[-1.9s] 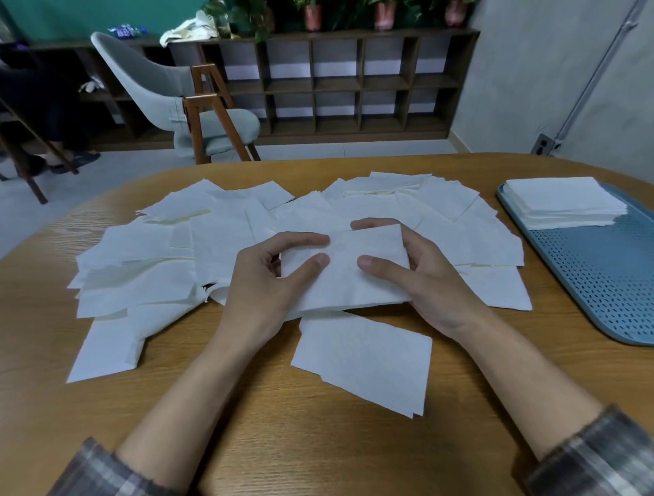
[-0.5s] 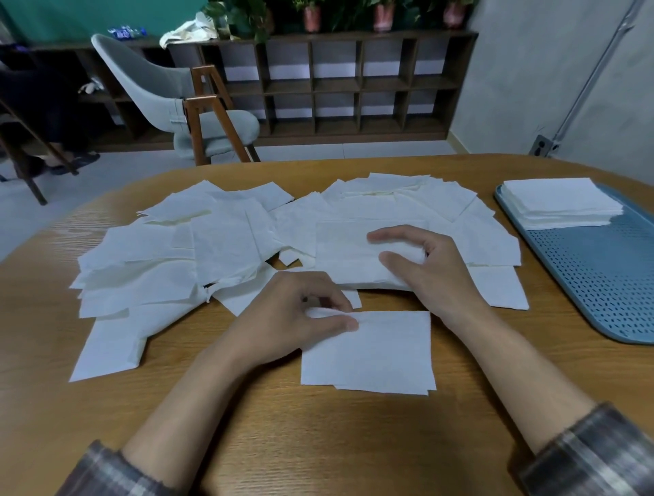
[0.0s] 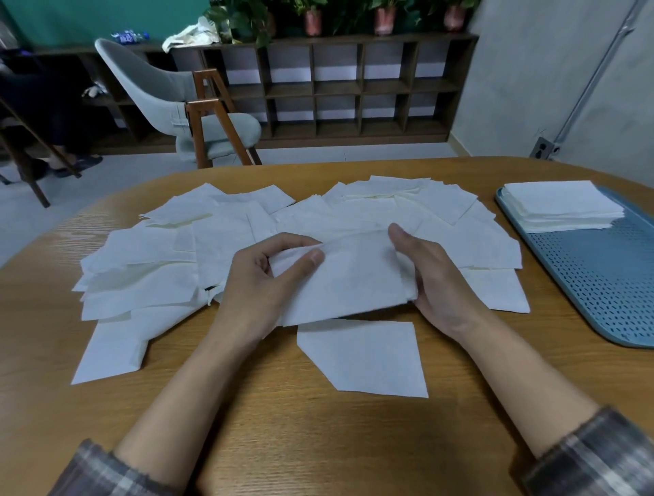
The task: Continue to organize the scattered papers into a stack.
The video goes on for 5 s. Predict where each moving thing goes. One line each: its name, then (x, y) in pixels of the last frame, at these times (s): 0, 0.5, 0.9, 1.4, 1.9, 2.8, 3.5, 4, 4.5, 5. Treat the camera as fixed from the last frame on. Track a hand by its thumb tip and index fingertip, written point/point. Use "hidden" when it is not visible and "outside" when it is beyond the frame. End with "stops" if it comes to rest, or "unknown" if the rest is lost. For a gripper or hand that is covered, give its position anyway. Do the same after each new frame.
stack of white paper napkins: (363, 274) (346, 279) (351, 264) (368, 257) (365, 257) (353, 273) (349, 259) (377, 247) (367, 247) (360, 253)
white paper napkin: (368, 356) (368, 356) (368, 356) (368, 356) (366, 344) (350, 265) hidden hidden hidden hidden
white paper napkin: hidden hidden hidden hidden (317, 316) (317, 316) (317, 316) (317, 316) (331, 308) (325, 299)
left hand: (318, 253)/(320, 251) (321, 253)/(321, 248) (334, 255)/(310, 209) (352, 301)/(341, 261) (361, 322)/(353, 321) (314, 257)/(307, 258) (327, 260)/(306, 214) (346, 313)/(334, 264) (352, 308)/(349, 312) (338, 264)/(340, 269)
right hand: (388, 230)/(357, 244) (356, 265)/(346, 234) (366, 252)/(385, 190) (384, 258)/(368, 244) (377, 255)/(363, 246) (365, 256)/(369, 204) (364, 256)/(374, 196) (394, 250)/(379, 231) (387, 257)/(367, 237) (360, 267)/(359, 263)

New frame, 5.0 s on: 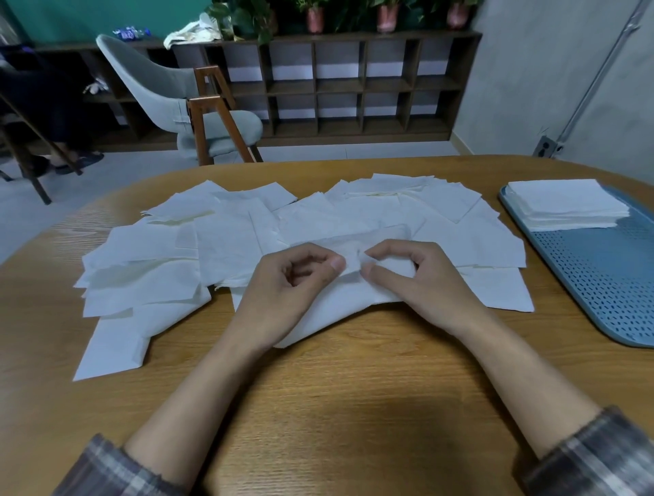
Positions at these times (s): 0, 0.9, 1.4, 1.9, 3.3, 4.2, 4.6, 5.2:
stack of white paper napkins: (363, 251) (346, 286) (355, 266) (351, 267) (379, 249) (364, 248) (346, 286) (354, 269)
white paper napkin: (329, 297) (343, 283) hidden hidden hidden hidden hidden hidden
white paper napkin: (238, 298) (238, 298) (238, 298) (238, 298) (340, 331) (344, 304) (340, 291) hidden
left hand: (341, 262)/(343, 267) (327, 259)/(318, 239) (328, 247)/(316, 218) (327, 257)/(316, 218) (348, 317)/(359, 306) (346, 286)/(335, 261) (328, 265)/(320, 255) (314, 233)/(316, 218)
right hand: (363, 264)/(362, 261) (360, 274)/(356, 225) (370, 265)/(383, 193) (363, 258)/(395, 186) (398, 250)/(383, 236) (364, 259)/(362, 263) (354, 274)/(349, 231) (370, 255)/(380, 197)

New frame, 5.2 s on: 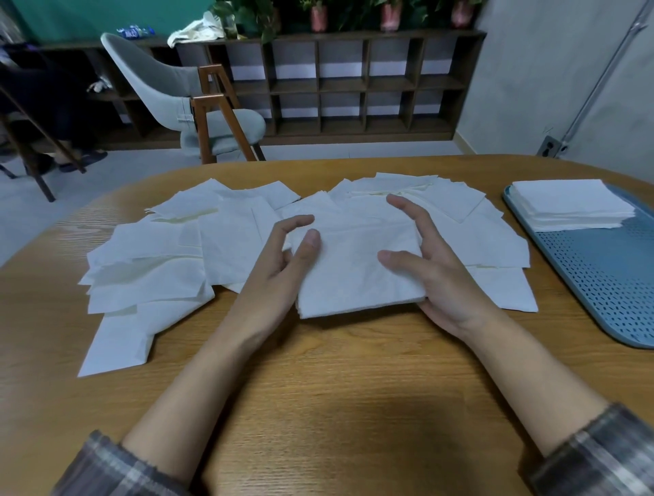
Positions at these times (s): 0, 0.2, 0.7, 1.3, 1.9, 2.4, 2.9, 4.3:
stack of white paper napkins: (358, 268) (354, 273) (370, 249) (397, 226) (380, 232) (370, 239) (364, 243) (357, 254)
white paper napkin: hidden hidden hidden (345, 262) (358, 292) (354, 277) (342, 296) hidden
left hand: (318, 231)/(320, 216) (330, 256)/(316, 213) (325, 261)/(315, 221) (349, 290)/(339, 253) (352, 299)/(352, 306) (333, 263)/(339, 270) (330, 255)/(341, 251) (323, 230)/(315, 203)
right hand: (374, 254)/(384, 196) (370, 255)/(390, 197) (391, 251)/(378, 241) (421, 227)/(409, 216) (403, 239)/(391, 216) (389, 244)/(374, 233) (363, 263)/(355, 254) (383, 234)/(392, 182)

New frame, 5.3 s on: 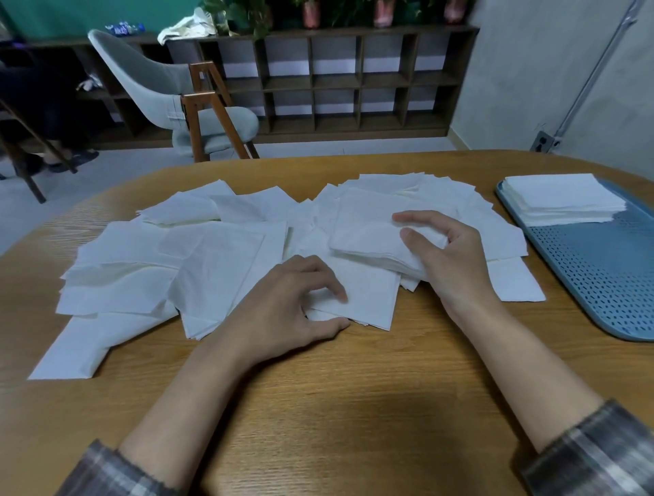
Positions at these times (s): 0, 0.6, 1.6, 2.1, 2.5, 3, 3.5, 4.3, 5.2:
stack of white paper napkins: (383, 230) (372, 239) (355, 261) (342, 268) (353, 249) (348, 257) (372, 239) (369, 238) (358, 227)
white paper napkin: (356, 291) (370, 295) (341, 260) (338, 263) hidden hidden hidden hidden hidden
white paper napkin: hidden (371, 325) (371, 325) (371, 325) (371, 325) (371, 325) (371, 308) (366, 288) (350, 279)
left hand: (348, 320)/(346, 302) (354, 318)/(358, 322) (319, 248)/(308, 213) (321, 250)/(308, 213) (298, 221)/(304, 205) (322, 253)/(313, 203) (360, 335)/(359, 318) (343, 289)/(349, 297) (322, 253)/(332, 249)
right hand: (407, 231)/(394, 218) (392, 237)/(378, 227) (374, 236)/(360, 231) (362, 243)/(356, 210) (376, 229)/(387, 178) (368, 252)/(355, 232) (393, 241)/(380, 223) (391, 244)/(374, 224) (362, 256)/(356, 254)

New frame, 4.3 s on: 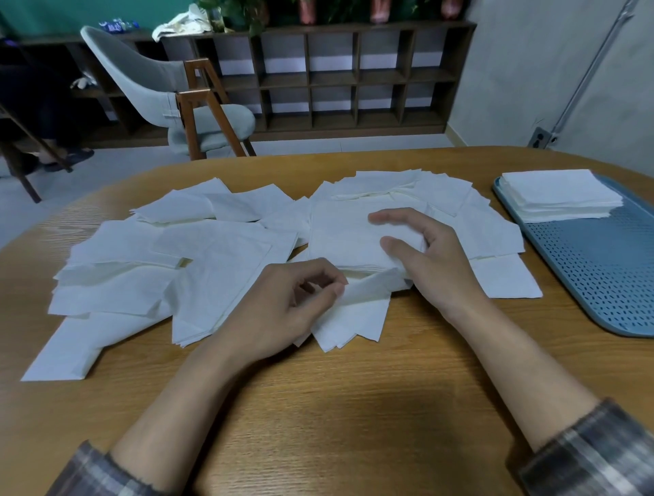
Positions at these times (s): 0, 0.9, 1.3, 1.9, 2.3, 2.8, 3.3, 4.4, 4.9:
stack of white paper napkins: (365, 235) (354, 224) (349, 254) (338, 262) (350, 242) (337, 248) (370, 227) (361, 247) (341, 259)
white paper napkin: (360, 286) (343, 277) (331, 259) (328, 259) hidden hidden hidden hidden hidden
white paper napkin: (356, 317) (356, 317) (356, 317) (356, 317) (356, 317) (356, 317) (351, 307) (328, 256) (325, 250)
left hand: (339, 287)/(345, 295) (317, 251)/(328, 247) (301, 237)/(295, 214) (307, 241)/(292, 214) (298, 223)/(280, 203) (303, 243)/(290, 199) (354, 331)/(355, 291) (328, 255)/(316, 220) (306, 241)/(294, 206)
right hand: (387, 241)/(370, 221) (357, 253)/(351, 252) (371, 236)/(355, 228) (357, 247)/(344, 220) (378, 226)/(383, 169) (367, 242)/(351, 202) (394, 232)/(383, 205) (373, 234)/(362, 231) (360, 261)/(353, 222)

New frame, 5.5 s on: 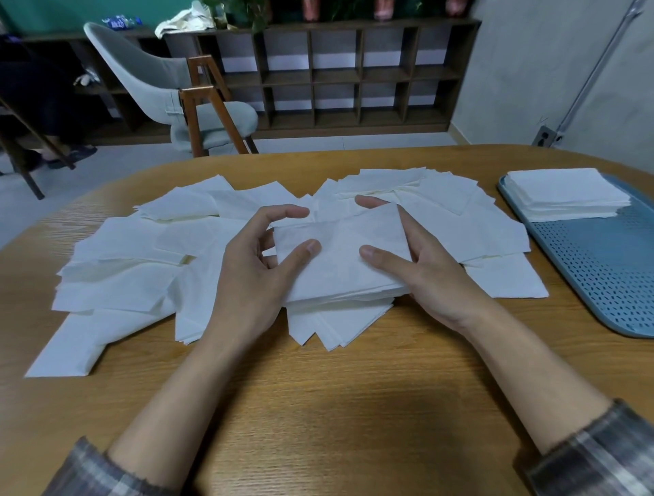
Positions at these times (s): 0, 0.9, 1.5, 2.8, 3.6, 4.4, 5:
stack of white paper napkins: (344, 261) (335, 247) (352, 246) (371, 234) (381, 247) (347, 257) (351, 246)
white paper napkin: (349, 320) (349, 320) (349, 320) (351, 282) (343, 247) (345, 251) hidden
left hand: (316, 241)/(306, 214) (314, 249)/(289, 195) (328, 257)/(311, 192) (345, 286)/(346, 290) (328, 253)/(318, 218) (319, 245)/(301, 213) (326, 235)/(299, 192)
right hand: (362, 247)/(359, 200) (371, 253)/(359, 192) (374, 251)/(364, 217) (394, 238)/(379, 213) (388, 225)/(386, 230) (368, 243)/(362, 204) (374, 228)/(389, 168)

